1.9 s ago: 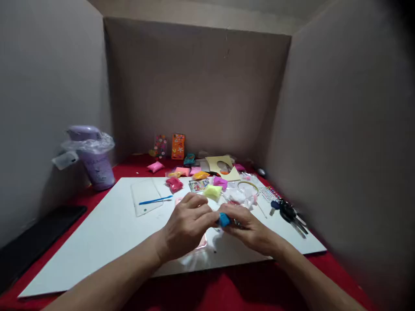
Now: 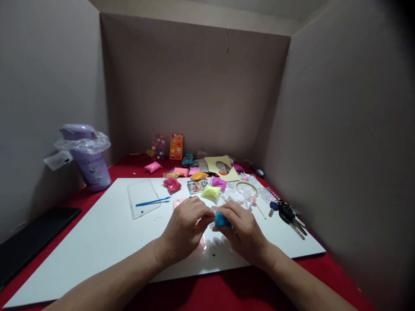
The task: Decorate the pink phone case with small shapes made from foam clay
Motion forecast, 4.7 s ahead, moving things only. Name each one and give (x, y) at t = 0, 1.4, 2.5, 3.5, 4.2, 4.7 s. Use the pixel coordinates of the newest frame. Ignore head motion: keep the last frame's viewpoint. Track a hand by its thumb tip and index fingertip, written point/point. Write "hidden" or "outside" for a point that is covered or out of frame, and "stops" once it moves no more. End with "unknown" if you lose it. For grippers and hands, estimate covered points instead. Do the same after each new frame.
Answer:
blue foam clay packet: (222, 220) (216, 228) (224, 225) (224, 226) (223, 231) (232, 207)
left hand: (211, 216)/(213, 222) (212, 219)/(214, 229) (213, 218)/(211, 227) (219, 220)/(218, 221) (216, 224)/(214, 229) (201, 196)/(205, 191)
right hand: (216, 224)/(212, 211) (219, 221)/(213, 197) (222, 223)/(217, 211) (222, 223)/(218, 201) (222, 229)/(215, 209) (233, 210)/(222, 191)

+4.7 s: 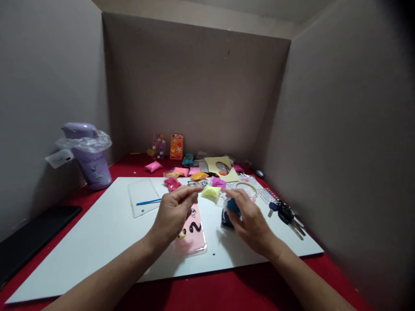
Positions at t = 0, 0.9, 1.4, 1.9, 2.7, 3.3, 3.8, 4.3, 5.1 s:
blue foam clay packet: (233, 206) (247, 213) stops
left hand: (202, 195)/(206, 191) (196, 181)/(190, 192) (185, 189)/(180, 205) (192, 196)/(185, 217) (192, 199)/(187, 218) (183, 190)/(181, 204) stops
right hand: (233, 209)/(223, 190) (231, 195)/(225, 191) (189, 201)/(182, 198) (193, 207)/(190, 208) (197, 207)/(195, 216) (194, 211)/(193, 215) (185, 222)/(187, 227) (183, 226)/(184, 231) (183, 228)/(180, 233)

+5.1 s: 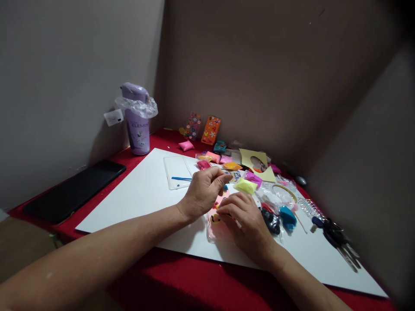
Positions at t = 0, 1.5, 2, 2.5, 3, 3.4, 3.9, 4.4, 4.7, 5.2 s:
left hand: (233, 174)/(226, 189) (243, 186)/(230, 203) (238, 185)/(232, 199) (234, 174)/(225, 189) stops
right hand: (222, 213)/(218, 216) (239, 199)/(237, 200) (243, 201)/(240, 202) (234, 203)/(233, 205) (233, 208)/(232, 216) (225, 213)/(225, 218) (224, 211)/(223, 216) (222, 211)/(219, 214) (223, 210)/(215, 211) (235, 210)/(230, 217)

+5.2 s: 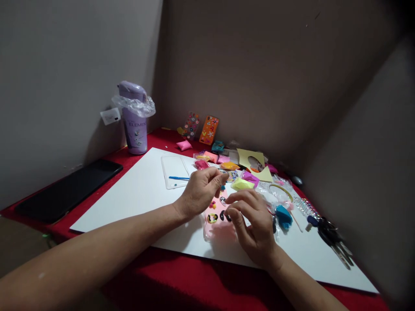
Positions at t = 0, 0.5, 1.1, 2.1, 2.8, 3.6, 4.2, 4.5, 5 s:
left hand: (230, 174)/(221, 190) (231, 174)/(224, 188) (230, 176)/(225, 184) (240, 187)/(229, 201) (232, 176)/(224, 190) (232, 177)/(225, 190) (232, 177)/(224, 190) (232, 178)/(224, 190) (221, 164)/(218, 169)
right hand: (232, 209)/(227, 216) (219, 217)/(212, 221) (239, 206)/(233, 208) (239, 200)/(234, 200) (230, 204)/(227, 206) (222, 211)/(219, 214) (220, 212)/(215, 215) (220, 212)/(212, 211) (232, 207)/(227, 209)

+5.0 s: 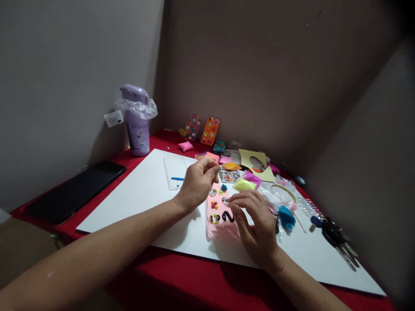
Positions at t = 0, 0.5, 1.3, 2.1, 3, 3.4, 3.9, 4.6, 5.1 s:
left hand: (222, 165)/(220, 170) (240, 183)/(228, 192) (243, 186)/(230, 197) stops
right hand: (234, 207)/(229, 209) (240, 199)/(238, 192) (241, 198)/(237, 202) (240, 197)/(236, 199) (239, 199)/(237, 200) (241, 200)/(239, 204) (239, 198)/(236, 199) (242, 198)/(238, 201) (240, 199)/(237, 202)

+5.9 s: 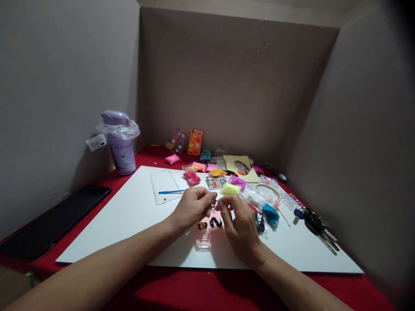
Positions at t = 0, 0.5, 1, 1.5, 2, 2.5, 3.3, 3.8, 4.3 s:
left hand: (220, 191)/(212, 204) (218, 189)/(211, 201) (214, 184)/(209, 196) (213, 184)/(208, 196) (213, 184)/(207, 196) (213, 184)/(207, 196) (213, 183)/(207, 195) (172, 148)/(170, 156) (161, 146)/(164, 159)
right hand: (222, 204)/(221, 207) (219, 206)/(217, 212) (211, 212)/(212, 218) (207, 216)/(209, 221) (206, 220)/(206, 224) (205, 220)/(204, 223) (210, 216)/(207, 221) (203, 190)/(197, 191) (175, 187)/(171, 187)

